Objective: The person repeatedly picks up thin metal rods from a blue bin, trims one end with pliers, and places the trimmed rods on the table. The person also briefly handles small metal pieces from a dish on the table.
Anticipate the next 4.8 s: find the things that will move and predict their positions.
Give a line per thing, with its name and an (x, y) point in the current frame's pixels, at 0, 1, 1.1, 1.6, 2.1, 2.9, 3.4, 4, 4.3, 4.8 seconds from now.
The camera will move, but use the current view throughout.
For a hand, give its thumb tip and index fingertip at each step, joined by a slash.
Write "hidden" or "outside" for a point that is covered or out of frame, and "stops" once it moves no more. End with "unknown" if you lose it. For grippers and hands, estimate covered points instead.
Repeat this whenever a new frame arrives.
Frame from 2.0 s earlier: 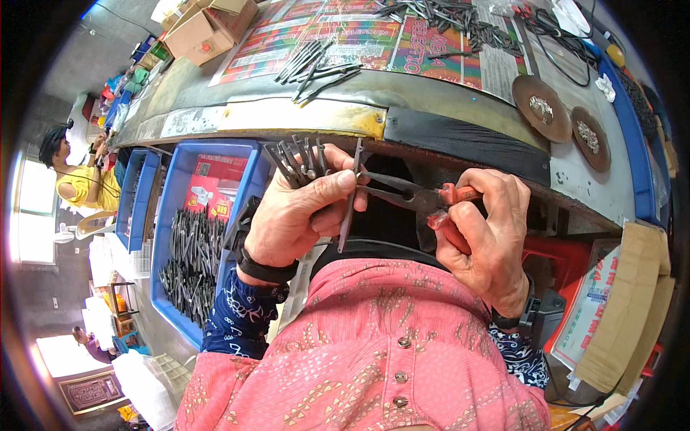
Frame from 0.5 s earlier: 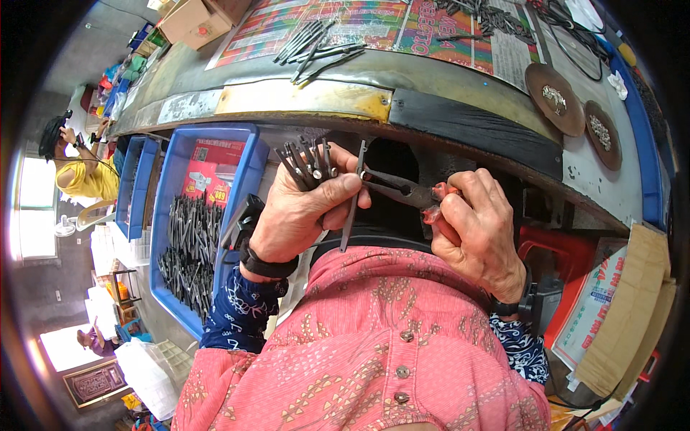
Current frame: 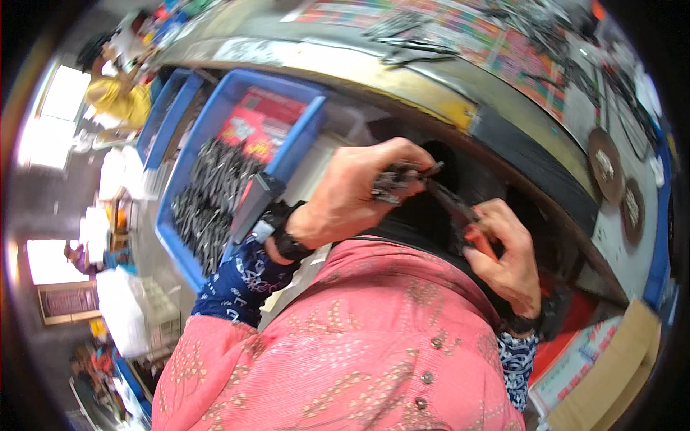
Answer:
red-handled needle-nose pliers: (460, 213) (450, 192) (450, 193) (469, 188) (489, 193) (490, 193) (509, 190) (499, 204) (495, 212) (477, 219)
bundle of thin metal rods: (397, 181) (241, 157) (241, 158) hidden hidden hidden hidden hidden hidden hidden
thin dark metal rod: (418, 59) (418, 59) (418, 59) (418, 59) (418, 59) (436, 56) (477, 125) (447, 174) (445, 183) (456, 173)
left hand: (415, 186)/(418, 168) (258, 157)/(236, 152) (259, 159)/(238, 151) (273, 132)/(264, 114) (414, 76)/(416, 65) (428, 57)/(425, 55) (472, 120)/(475, 118) (448, 147)/(457, 147) (449, 160)/(456, 158) (440, 167)/(454, 164)
right hand: (469, 254)/(473, 235) (466, 223)/(466, 208) (466, 224)/(467, 209) (479, 224)/(484, 206) (495, 229)/(504, 212) (496, 230)/(505, 216) (511, 223)/(527, 213) (504, 234)/(522, 228) (498, 238)/(511, 227) (476, 257)/(481, 241)

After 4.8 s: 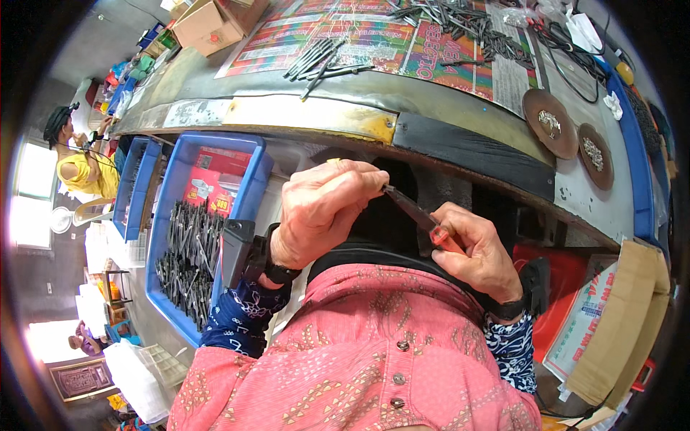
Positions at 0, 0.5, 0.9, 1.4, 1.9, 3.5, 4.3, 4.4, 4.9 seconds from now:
red-handled needle-nose pliers: (426, 222) (430, 203) (426, 203) (434, 198) (441, 199) (433, 203) (427, 203) (426, 203) (451, 188)
thin dark metal rod: (384, 187) (315, 67) (318, 81) (324, 105) (332, 141) hidden hidden hidden hidden
thin dark metal rod: (319, 74) (324, 62) (328, 54) (328, 58) (371, 180) (334, 90) hidden hidden hidden
bundle of thin metal rods: hidden hidden hidden hidden hidden hidden (345, 64) (343, 65) (337, 124)
thin dark metal rod: hidden hidden hidden hidden hidden (308, 55) (326, 42) (326, 42) (386, 144)
left hand: (370, 186)/(379, 180) (315, 76)/(311, 74) (330, 65)/(315, 63) (334, 65)/(324, 69) (366, 157)/(376, 153) (342, 92)/(342, 89) (336, 67)/(334, 61) (336, 64)/(334, 57) (381, 131)/(386, 127)
right hand: (435, 258)/(436, 241) (442, 236)/(445, 221) (441, 230)/(443, 220) (450, 232)/(452, 216) (458, 224)/(469, 216) (445, 238)/(450, 223) (442, 235)/(444, 219) (442, 235)/(444, 218) (460, 209)/(472, 201)

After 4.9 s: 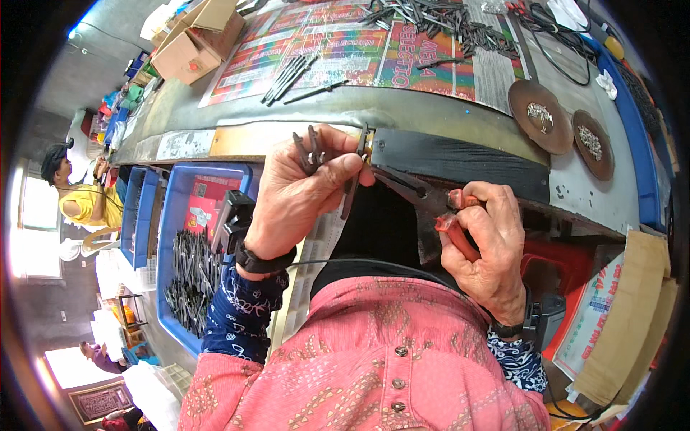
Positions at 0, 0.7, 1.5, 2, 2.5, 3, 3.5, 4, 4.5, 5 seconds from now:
red-handled needle-nose pliers: (434, 203) (422, 225) (415, 240) (414, 219) (416, 215) (425, 209) (423, 217) (421, 226) (418, 251) (415, 223)
bundle of thin metal rods: (308, 154) (302, 195) (337, 253) (310, 116) (327, 85) (319, 97) (298, 187) (297, 204) (318, 263) (290, 120)
thin dark metal rod: (355, 172) (342, 233) (363, 216) hidden hidden hidden hidden hidden hidden hidden
thin dark metal rod: (316, 92) (316, 92) (316, 92) (316, 92) (333, 87) (328, 85) (349, 208) (344, 229) (368, 226) hidden
left hand: (354, 156)/(359, 149) (339, 200)/(347, 193) (355, 219)/(361, 203) (314, 113)/(313, 110) (317, 94)/(321, 79) (322, 94)/(319, 87) (342, 184)/(351, 180) (338, 204)/(345, 200) (349, 231)/(356, 220) (309, 107)/(307, 106)
right hand: (447, 224)/(457, 216) (446, 246)/(453, 235) (424, 277)/(423, 262) (430, 254)/(433, 239) (434, 247)/(437, 231) (441, 238)/(445, 227) (446, 237)/(455, 231) (436, 248)/(445, 237) (429, 286)/(425, 269) (433, 256)/(435, 241)

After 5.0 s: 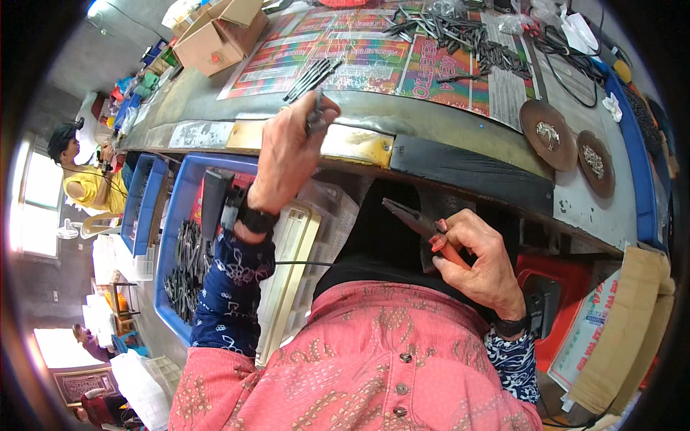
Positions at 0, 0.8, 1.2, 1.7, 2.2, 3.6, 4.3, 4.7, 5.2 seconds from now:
red-handled needle-nose pliers: (426, 227) (421, 224) (418, 227) (439, 211) (438, 226) (428, 253) (429, 222) stops
bundle of thin metal rods: (315, 119) (310, 70) (354, 94) (322, 111) (316, 188) (334, 258) (341, 116) (369, 110) (376, 115)
small pile of thin metal rods: (312, 79) (320, 75) (370, 102) stops
thin dark metal rod: hidden hidden hidden (366, 101) (366, 209) (386, 224) hidden hidden hidden
left hand: (335, 108)/(332, 107) (309, 71)/(300, 65) (348, 94)/(344, 85) (362, 111)/(365, 105) (356, 192)/(367, 187) (371, 232)/(379, 221) (363, 121)/(360, 126) (360, 118)/(366, 102) (361, 118)/(367, 108)
right hand: (441, 261)/(444, 246) (438, 251)/(443, 238) (436, 257)/(436, 242) (453, 238)/(458, 227) (453, 250)/(465, 237) (439, 284)/(437, 272) (444, 256)/(445, 241) stops

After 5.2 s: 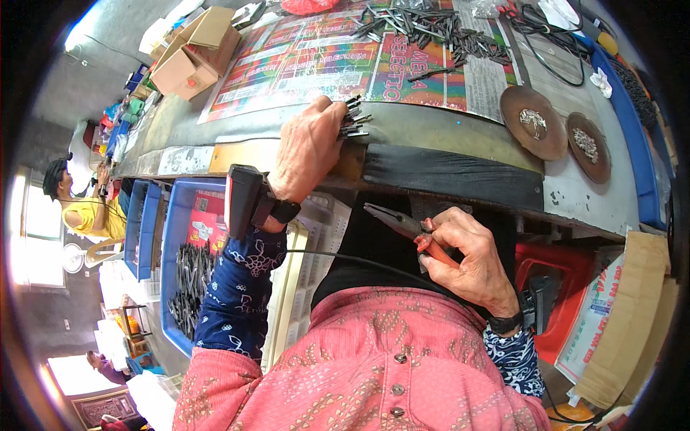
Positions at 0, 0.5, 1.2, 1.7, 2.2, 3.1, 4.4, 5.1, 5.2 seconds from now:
red-handled needle-nose pliers: (410, 227) (424, 225) (413, 238) (416, 258) (413, 233) (412, 227) (414, 238) (413, 244) (414, 234)
bundle of thin metal rods: (349, 124) (301, 196) (291, 221) (322, 277) (309, 171) (339, 127) (293, 220) (330, 247) (343, 224)
thin dark metal rod: (351, 103) (349, 209) (337, 244) (365, 233) hidden hidden hidden hidden hidden
thin dark metal rod: hidden hidden hidden hidden hidden (347, 103) (338, 243) (366, 216) (361, 199)
left hand: (334, 128)/(338, 118) (346, 196)/(349, 184) (329, 224)/(335, 216) (351, 240)/(354, 233) (334, 161)/(324, 158) (326, 131)/(333, 118) (332, 223)/(339, 214) (351, 229)/(364, 207) (358, 210)/(367, 192)
right hand: (431, 258)/(431, 243) (438, 248)/(446, 238) (430, 258)/(438, 249) (428, 291)/(425, 279) (433, 266)/(433, 248) (433, 255)/(431, 241) (429, 260)/(440, 250) (423, 281)/(423, 263) (426, 271)/(428, 251)

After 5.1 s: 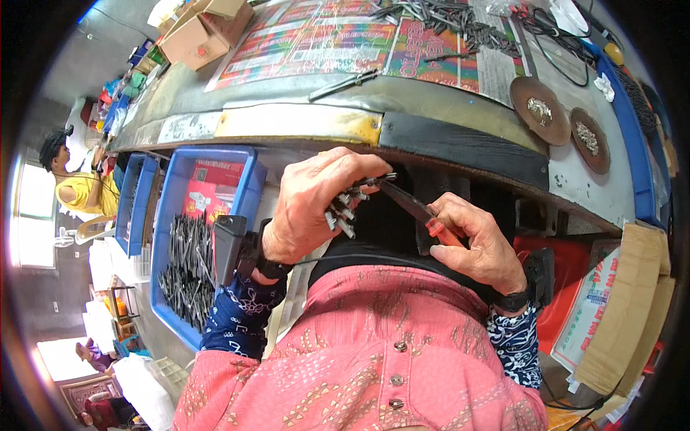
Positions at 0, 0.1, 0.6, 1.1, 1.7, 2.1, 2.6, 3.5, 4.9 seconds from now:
red-handled needle-nose pliers: (424, 213) (426, 204) (427, 193) (424, 194) (427, 193) (432, 192) (428, 201) (428, 225) (421, 195)
bundle of thin metal rods: (344, 207) (357, 186) (338, 85) (356, 86) (350, 86) (320, 149) (308, 168) (346, 221) (355, 73)
thin dark metal rod: (383, 178) (377, 162) hidden hidden hidden hidden hidden hidden hidden
thin dark metal rod: hidden hidden hidden (362, 78) (362, 76) (364, 171) (352, 198) (385, 189) hidden
thin dark metal rod: hidden hidden hidden hidden hidden (344, 83) (344, 83) (344, 83) (360, 75)
left hand: (366, 192)/(383, 167) (373, 173)/(385, 155) (354, 85)/(346, 81) (346, 94)/(350, 80) (352, 93)/(344, 85) (361, 152)/(367, 146) (346, 174)/(354, 165) (373, 201)/(374, 189) (350, 84)/(344, 72)
right hand: (433, 252)/(433, 233) (437, 241)/(439, 222) (443, 227)/(447, 212) (441, 224)/(442, 210) (443, 224)/(447, 210) (445, 214)/(454, 203) (442, 225)/(451, 212) (438, 257)/(436, 244) (438, 225)/(441, 212)

